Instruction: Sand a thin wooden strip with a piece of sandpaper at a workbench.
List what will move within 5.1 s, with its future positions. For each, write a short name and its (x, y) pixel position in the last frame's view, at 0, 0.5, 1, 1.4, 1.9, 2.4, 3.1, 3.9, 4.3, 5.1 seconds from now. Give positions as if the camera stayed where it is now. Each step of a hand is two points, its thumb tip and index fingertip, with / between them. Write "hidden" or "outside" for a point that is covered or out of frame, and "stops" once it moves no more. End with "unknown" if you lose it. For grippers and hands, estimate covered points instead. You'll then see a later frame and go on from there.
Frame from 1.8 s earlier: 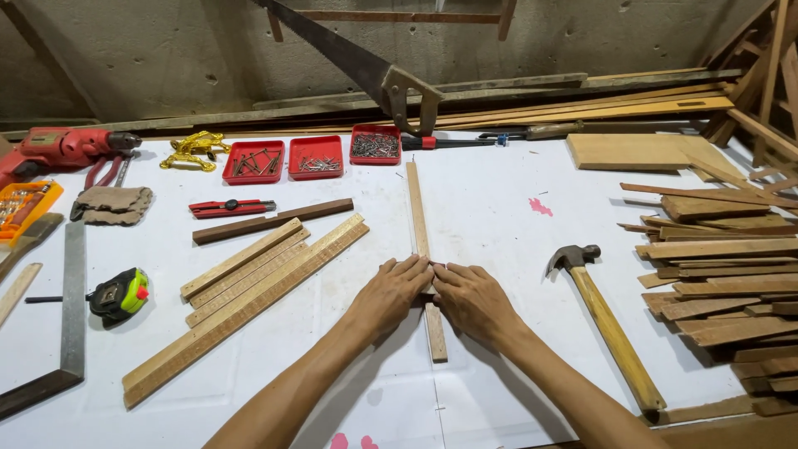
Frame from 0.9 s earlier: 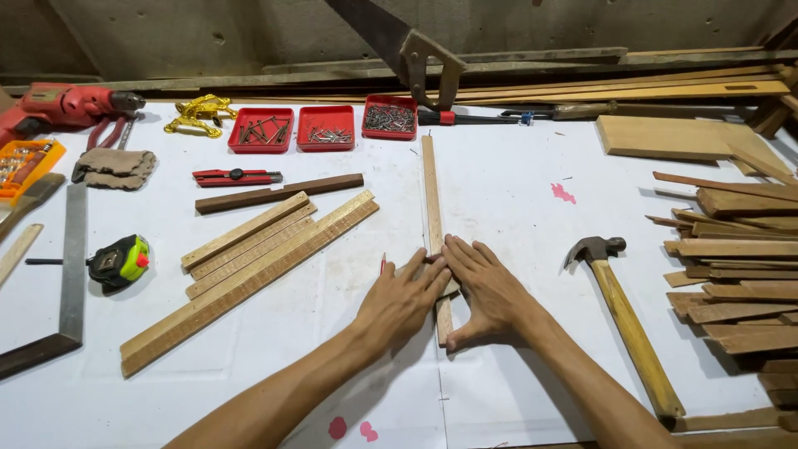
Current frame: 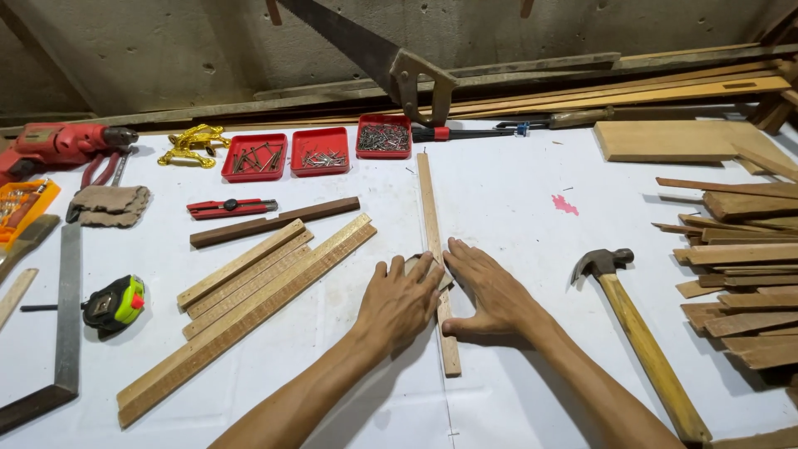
folded piece of sandpaper: (434, 273) (426, 286) (426, 248) (429, 271) (428, 249) (427, 243) (423, 230) (419, 198) (422, 249) (425, 219)
left hand: (437, 293)/(437, 265) (429, 313)/(431, 284) (433, 268)/(431, 240) (430, 294)/(433, 266) (428, 271)/(429, 244) (427, 262)/(430, 237) (424, 250)/(424, 227) (422, 213)/(421, 196) (427, 270)/(430, 251) (428, 235)/(429, 219)
right hand: (440, 331)/(452, 252) (435, 315)/(443, 235) (434, 311)/(444, 237) (434, 312)/(443, 235) (432, 311)/(449, 232) (429, 287)/(442, 221) (426, 279)/(450, 212) stops

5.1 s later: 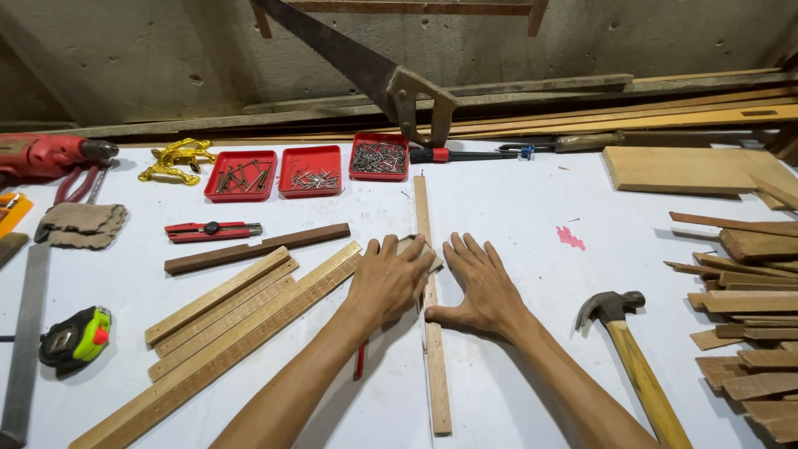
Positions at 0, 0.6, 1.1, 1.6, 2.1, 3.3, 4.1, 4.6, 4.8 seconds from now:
folded piece of sandpaper: (423, 256) (418, 237) (419, 284) (419, 234) (423, 290) (415, 286) (417, 266) (421, 271) (423, 239)
left hand: (425, 274)/(427, 254) (421, 257)/(426, 236) (422, 310)/(428, 285) (419, 252)/(425, 231) (426, 320)/(430, 296) (421, 312)/(425, 286) (419, 291)/(423, 265) (421, 293)/(426, 268) (424, 257)/(426, 235)

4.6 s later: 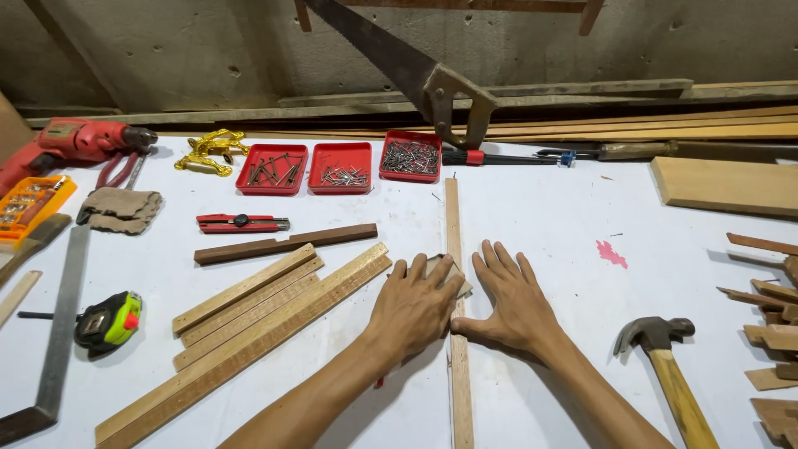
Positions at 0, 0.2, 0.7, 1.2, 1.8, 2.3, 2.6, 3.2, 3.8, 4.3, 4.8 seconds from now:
pale smooth wooden strip: (458, 304) (455, 291) (457, 298) (475, 311) (475, 311) (475, 311) (475, 311) (458, 296) (425, 323) (134, 408) outside
folded piece of sandpaper: (450, 277) (453, 243) (455, 244) (471, 268) (613, 349) (593, 377) (565, 386) stops
left hand: (449, 301)/(455, 275) (454, 264)/(458, 241) (460, 271)/(466, 255) (466, 290)/(465, 263) (613, 368)/(597, 351) (586, 389)/(575, 364) (516, 322)/(504, 296) (466, 300)/(441, 296) (439, 345)/(415, 294) (164, 436)/(133, 378) outside
right hand: (451, 331)/(479, 256) (449, 328)/(482, 249) (450, 327)/(484, 251) (494, 344)/(513, 275) (632, 394)/(658, 317) (628, 410)/(619, 372) (556, 355)/(540, 311) (480, 318)/(471, 284) (456, 337)/(444, 289) (206, 399)/(164, 350) outside

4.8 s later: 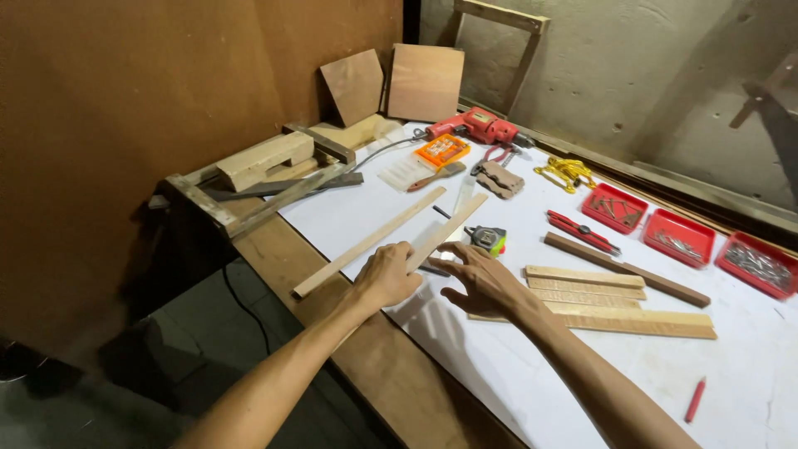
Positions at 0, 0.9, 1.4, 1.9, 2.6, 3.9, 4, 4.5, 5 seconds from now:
pale smooth wooden strip: (414, 261) (384, 229) (386, 227) (390, 228) (469, 220) stops
brown wooden strip with saw marks: (598, 328) (598, 328) (598, 328) (598, 328) (598, 328) (628, 329) (640, 336) outside outside
left hand: (414, 275)/(409, 254) (383, 234)/(382, 228) (387, 233)/(385, 230) (385, 230)/(385, 233) (502, 290)/(504, 266) (581, 315)/(553, 333) (612, 335)/(580, 347) outside/(772, 448) outside
right hand: (444, 294)/(425, 261) (405, 244)/(404, 217) (404, 245)/(405, 221) (409, 251)/(408, 235) (536, 315)/(532, 283) (645, 338)/(642, 313) (662, 347)/(662, 318) outside outside

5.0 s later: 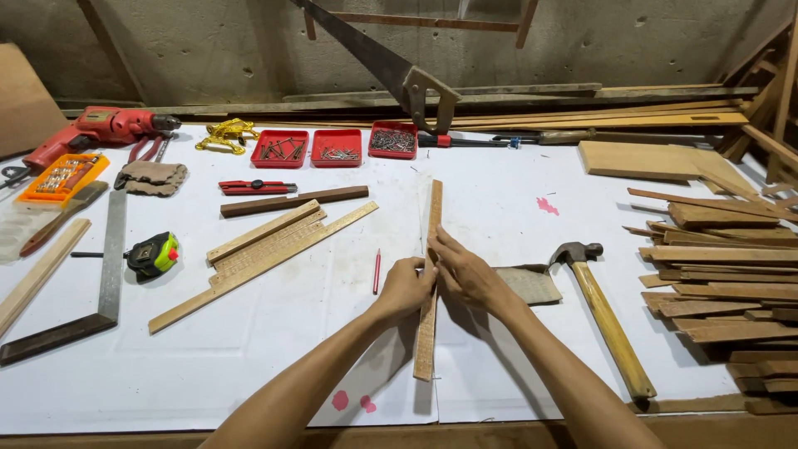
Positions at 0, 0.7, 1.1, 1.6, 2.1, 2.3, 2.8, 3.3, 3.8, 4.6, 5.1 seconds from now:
folded piece of sandpaper: (527, 284) (527, 284) (527, 284) (527, 284) (514, 279) (518, 280) (464, 273) (438, 278) (430, 244) (428, 189) (427, 193)
brown wooden strip with saw marks: (430, 272) (434, 257) (435, 234) stops
left hand: (437, 264)/(438, 280) (439, 296)/(431, 249) (441, 266)/(434, 222) (444, 246)/(437, 223) (511, 277)/(512, 243) (512, 286)/(511, 259) (447, 256)/(461, 250) (431, 312)/(435, 283) (423, 262)/(430, 244) (422, 196)/(430, 182) (429, 198)/(425, 189)
right hand: (439, 266)/(432, 240) (438, 259)/(438, 231) (440, 233)/(439, 210) (445, 238)/(446, 215) (524, 301)/(512, 244) (520, 299)/(515, 244) (461, 292)/(467, 231) (451, 299)/(445, 280) (439, 262)/(442, 253) (435, 193)/(435, 189) (422, 235)/(441, 181)

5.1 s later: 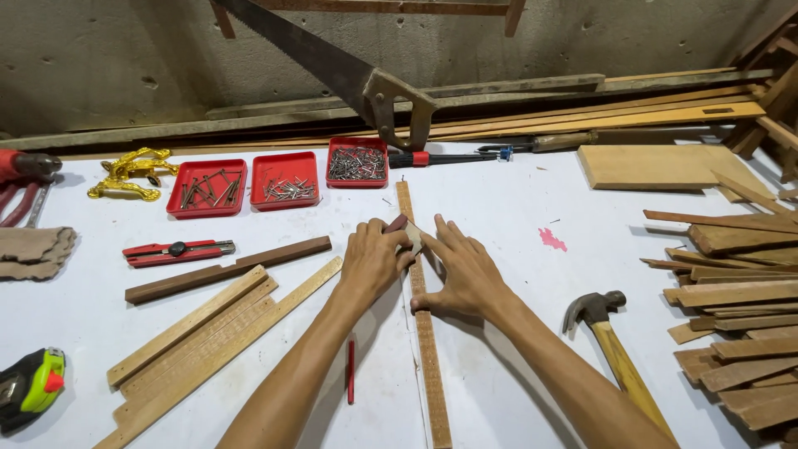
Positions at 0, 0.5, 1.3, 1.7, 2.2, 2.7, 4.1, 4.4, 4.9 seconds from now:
folded piece of sandpaper: (407, 233) (415, 286) (422, 288) (415, 246) (417, 284) (414, 284) (422, 274) (417, 245) (424, 280)
left hand: (412, 259)/(406, 245) (417, 292)/(409, 262) (428, 289)/(420, 273) (421, 242)/(414, 231) (426, 282)/(415, 277) (425, 279)/(413, 275) (426, 271)/(417, 265) (419, 240)/(411, 234) (427, 276)/(417, 272)
right hand: (408, 315)/(425, 233) (422, 340)/(435, 270) (423, 347)/(425, 264) (418, 322)/(433, 238) (418, 323)/(433, 265) (421, 326)/(432, 278) (424, 342)/(440, 257) (421, 339)/(443, 247) (424, 338)/(443, 255)

